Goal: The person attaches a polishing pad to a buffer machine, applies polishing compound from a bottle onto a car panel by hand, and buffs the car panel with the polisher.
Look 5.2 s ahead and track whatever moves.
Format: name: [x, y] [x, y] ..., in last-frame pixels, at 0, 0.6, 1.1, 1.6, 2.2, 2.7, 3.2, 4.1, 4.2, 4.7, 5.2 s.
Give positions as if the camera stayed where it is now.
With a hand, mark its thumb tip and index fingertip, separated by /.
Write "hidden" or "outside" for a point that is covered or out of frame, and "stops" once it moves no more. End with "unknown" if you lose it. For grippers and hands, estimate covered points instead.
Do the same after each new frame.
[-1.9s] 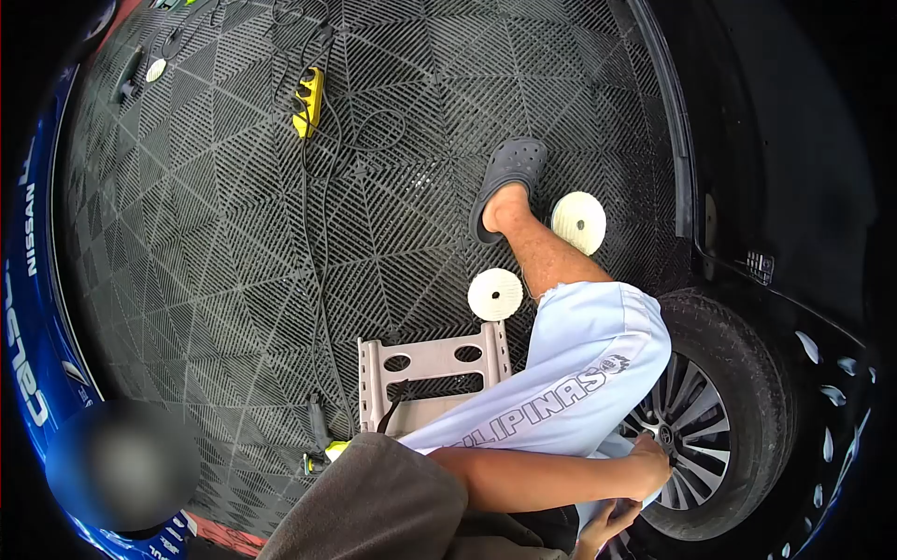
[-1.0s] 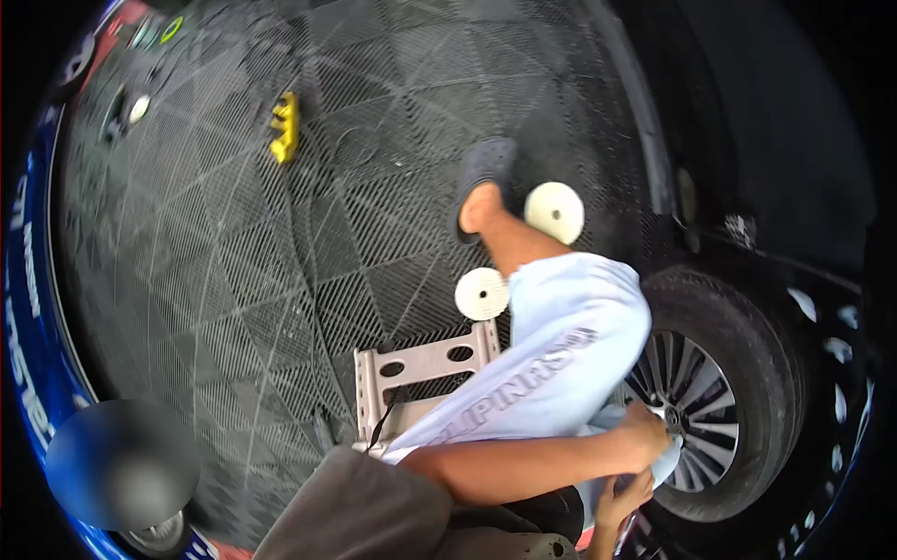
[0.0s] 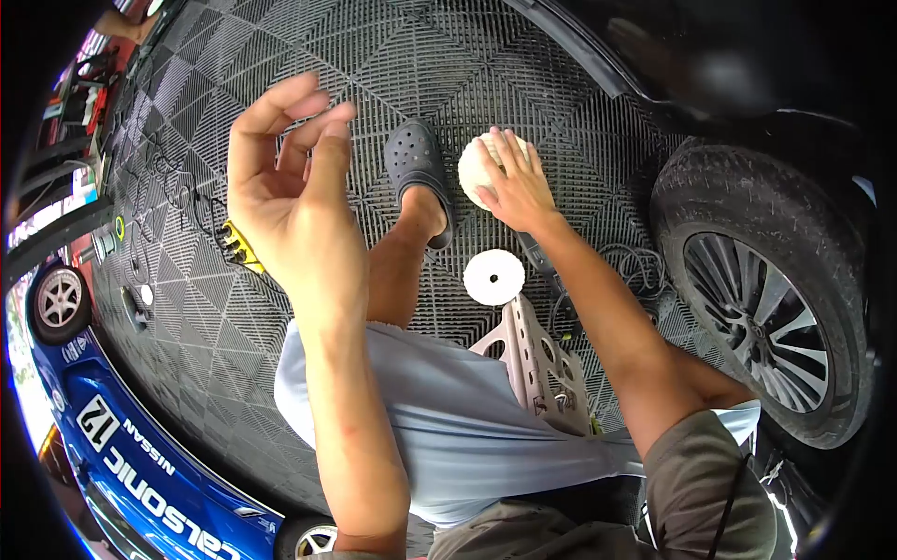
black Rupes polisher with wool pad: [530, 241] [530, 241] [521, 214] [567, 382] hidden hidden hidden hidden hidden hidden hidden
left hand: [340, 117]/[308, 80] [346, 125]/[318, 90] [378, 119]/[360, 84] [460, 305]/[425, 170] unknown
right hand: [478, 184]/[482, 136] [522, 249]/[520, 207] [512, 229]/[542, 193] [574, 407]/[568, 325] outside outside/[688, 555] [693, 526]/[724, 486] [778, 478]/[796, 465] [779, 478]/[796, 465] [780, 463]/[796, 452] [777, 421]/[795, 411]

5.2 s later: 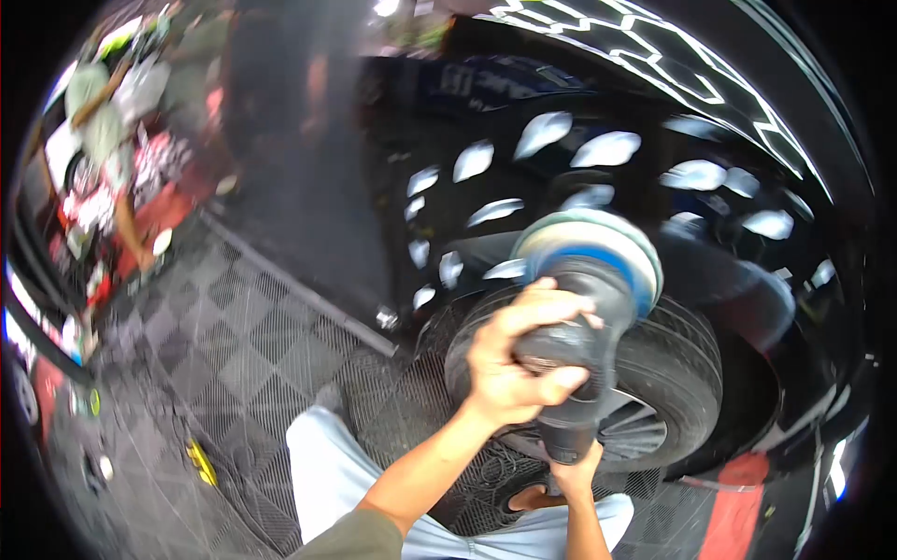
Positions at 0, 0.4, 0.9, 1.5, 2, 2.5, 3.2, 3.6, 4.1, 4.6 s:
black Rupes polisher with wool pad: [582, 343] [519, 343] [456, 362] [438, 377] [428, 350] [448, 327] [649, 344] [756, 361] [729, 341] [472, 303]
left hand: [584, 379]/[568, 303] [464, 365]/[442, 309] [381, 362]/[384, 325] [366, 367]/[372, 335] [348, 323]/[354, 285] [378, 280]/[375, 221] [784, 303]/[710, 172] [858, 352]/[854, 266] [804, 321]/[806, 239] [377, 256]/[385, 199]
right hand: [548, 443]/[562, 426] [522, 440]/[537, 426] [504, 445]/[512, 421] [497, 444]/[508, 432] [489, 445]/[503, 432] [504, 441]/[521, 426] [596, 473]/[615, 438] [647, 489]/[666, 463] [624, 474]/[645, 460] [517, 433]/[534, 402]

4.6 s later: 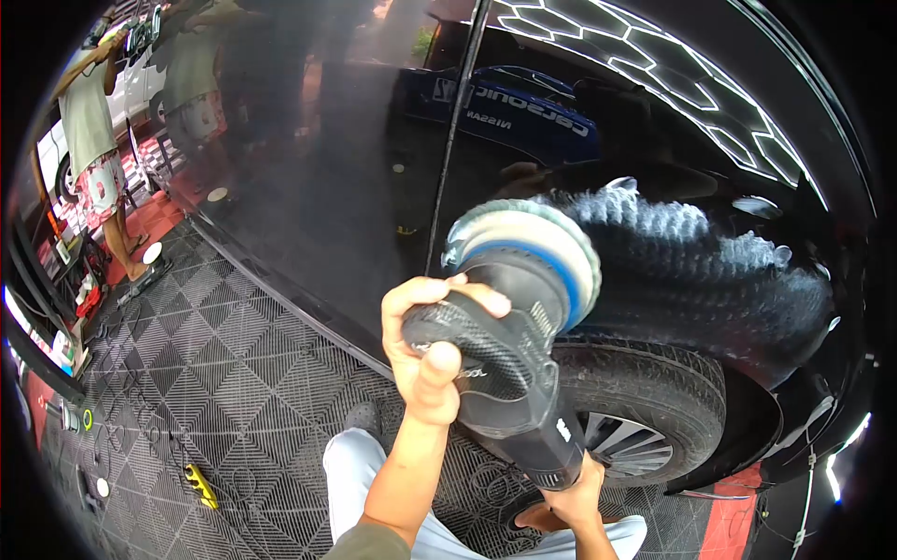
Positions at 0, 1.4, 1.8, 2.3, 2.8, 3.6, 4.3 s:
black Rupes polisher with wool pad: [512, 364] [527, 353] [577, 363] [646, 361] [700, 371] [773, 396] [803, 406]
left hand: [445, 358]/[437, 273] [498, 306]/[470, 209] [641, 304]/[571, 193] [781, 304]/[695, 177] [842, 331]/[786, 209] unknown
right hand: [541, 474]/[557, 443] [539, 482]/[562, 464] [562, 492]/[586, 473] [592, 496]/[615, 462] [620, 503]/[640, 469] [662, 515]/[681, 478] [698, 527]/[703, 482]

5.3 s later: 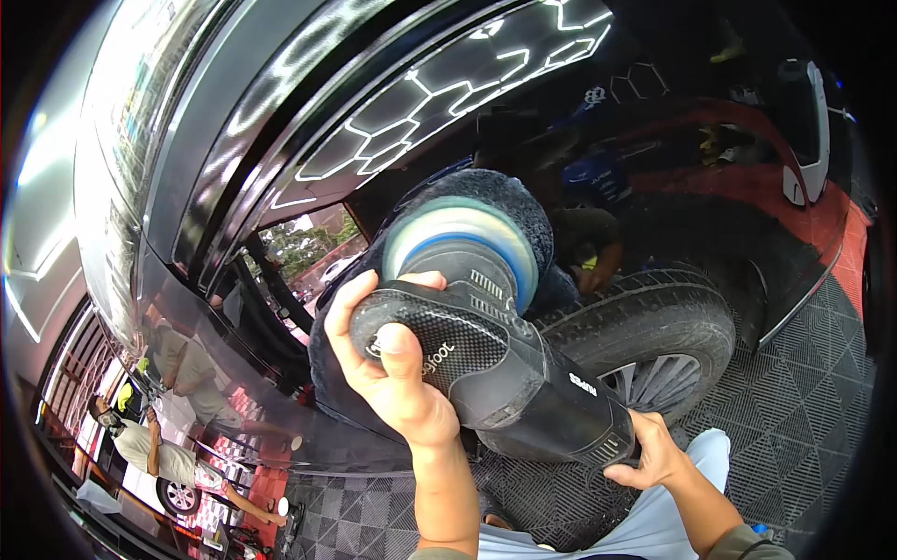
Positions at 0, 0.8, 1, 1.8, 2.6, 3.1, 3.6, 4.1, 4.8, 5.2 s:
black Rupes polisher with wool pad: [499, 361] [508, 362] [518, 362] [504, 358] [393, 408] [369, 432] [366, 447] [385, 459] [415, 470] [420, 464]
left hand: [394, 328]/[362, 267] [368, 325]/[365, 259] [377, 322]/[372, 254] [403, 318]/[369, 257] [285, 413]/[283, 369] [281, 445]/[283, 407] [293, 462]/[297, 430] [317, 474]/[319, 450] [359, 488]/[359, 459] [358, 484]/[360, 453]
right hand: [605, 470]/[612, 423] [602, 472]/[626, 433] [607, 471]/[629, 432] [606, 466]/[608, 415] [513, 479]/[513, 446] [475, 485]/[477, 455] [463, 494]/[465, 460] [481, 493]/[485, 468] [507, 495]/[508, 476] [512, 492]/[510, 470]

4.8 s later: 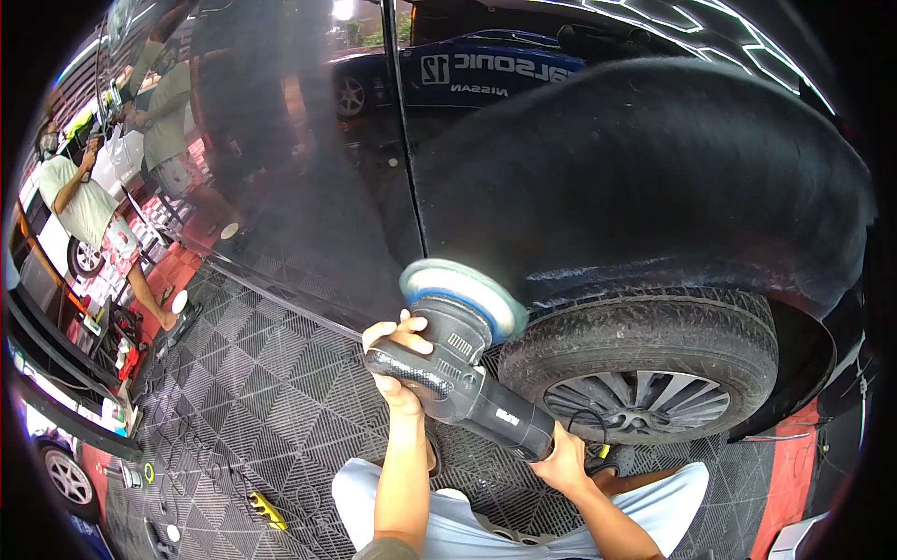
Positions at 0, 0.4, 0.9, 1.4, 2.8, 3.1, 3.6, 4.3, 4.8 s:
black Rupes polisher with wool pad: [454, 375] [487, 375] [639, 375] [748, 372] [652, 355] [588, 357] [509, 381] [487, 393] [486, 397]
left hand: [376, 385]/[391, 322] [420, 399]/[430, 322] [695, 447]/[684, 277] unknown
right hand: [531, 453]/[544, 429] [547, 454]/[558, 425] [625, 463]/[638, 427] [671, 467]/[687, 424] [615, 448]/[625, 433] [598, 447]/[608, 429] [572, 447]/[582, 424] [561, 449]/[570, 429] [559, 450]/[571, 435]

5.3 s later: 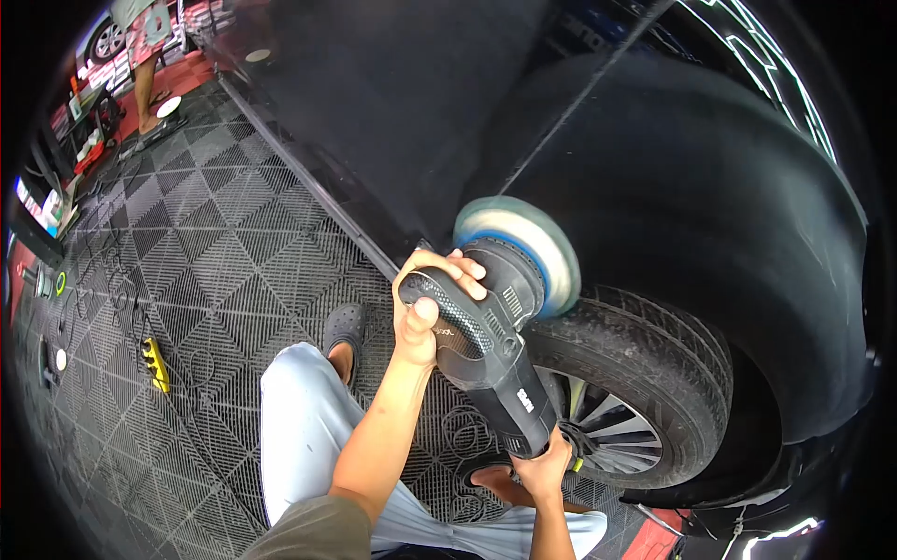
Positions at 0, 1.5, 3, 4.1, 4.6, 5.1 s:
black Rupes polisher with wool pad: [495, 340] [768, 440] [560, 343] [225, 516] [235, 511] [240, 518]
right hand: [515, 439]/[534, 425] [633, 507]/[646, 488] [525, 462]/[556, 433] [375, 551]/[383, 522] [382, 548]/[386, 510] outside/[381, 524]

